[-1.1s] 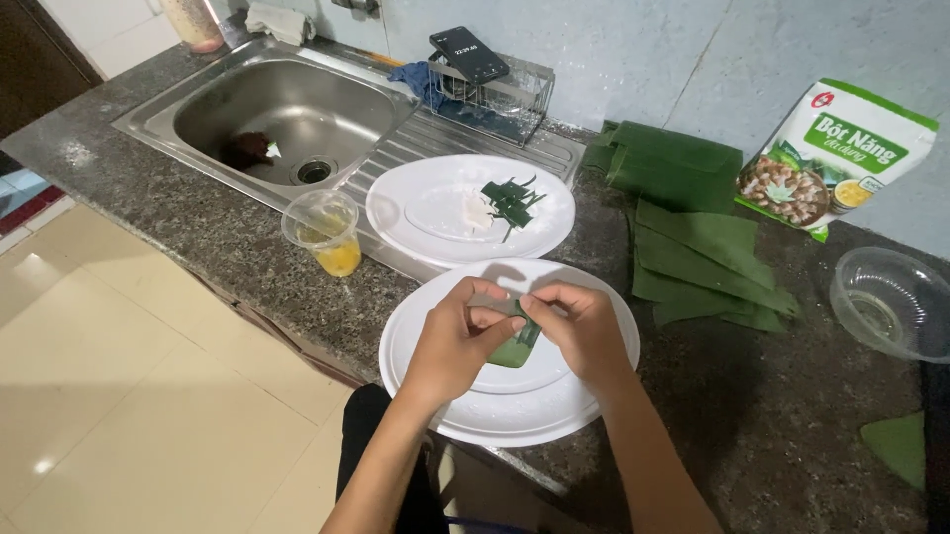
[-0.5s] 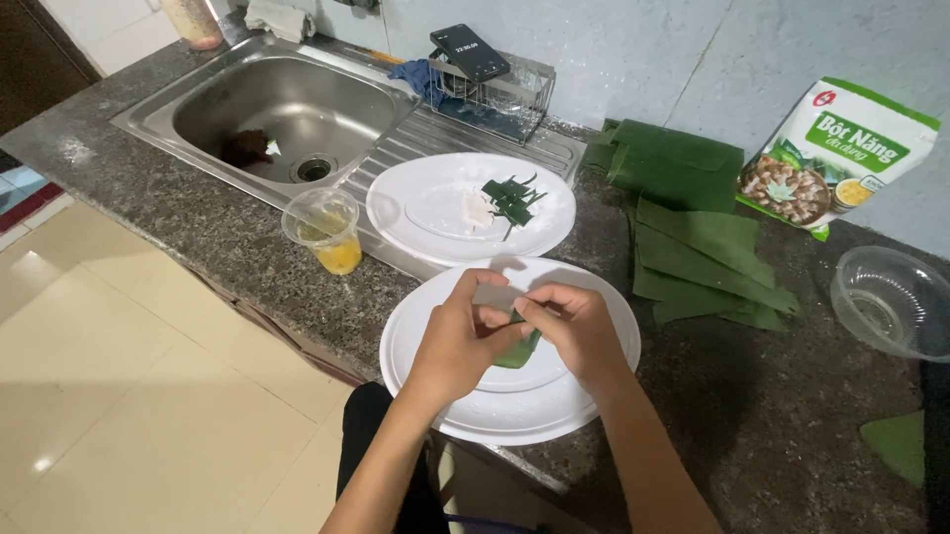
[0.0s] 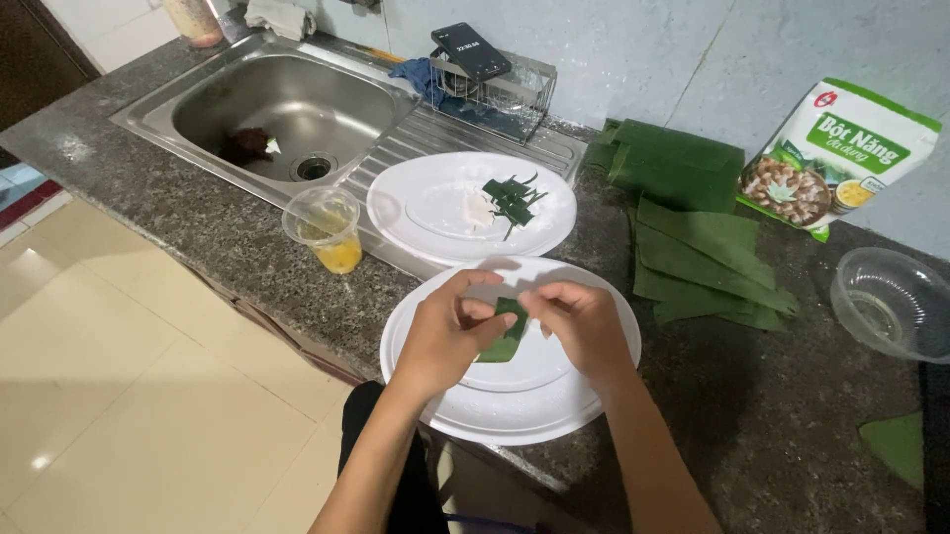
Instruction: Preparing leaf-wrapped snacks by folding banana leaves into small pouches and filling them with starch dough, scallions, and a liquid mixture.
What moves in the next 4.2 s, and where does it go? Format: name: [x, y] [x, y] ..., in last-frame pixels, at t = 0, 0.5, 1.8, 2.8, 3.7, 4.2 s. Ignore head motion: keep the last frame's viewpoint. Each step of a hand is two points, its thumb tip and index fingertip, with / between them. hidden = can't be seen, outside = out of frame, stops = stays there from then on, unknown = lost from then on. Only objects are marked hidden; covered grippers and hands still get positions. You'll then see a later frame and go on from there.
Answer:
small folded banana leaf pouch: [505, 329] [516, 310] [514, 313] [514, 316] [515, 321] [517, 331]
left hand: [511, 323]/[502, 292] [502, 315]/[501, 305] [489, 302]/[511, 291] [514, 315]/[507, 296] stops
right hand: [525, 298]/[526, 309] [523, 307]/[524, 313] [531, 307]/[515, 303] [518, 317]/[520, 303] stops

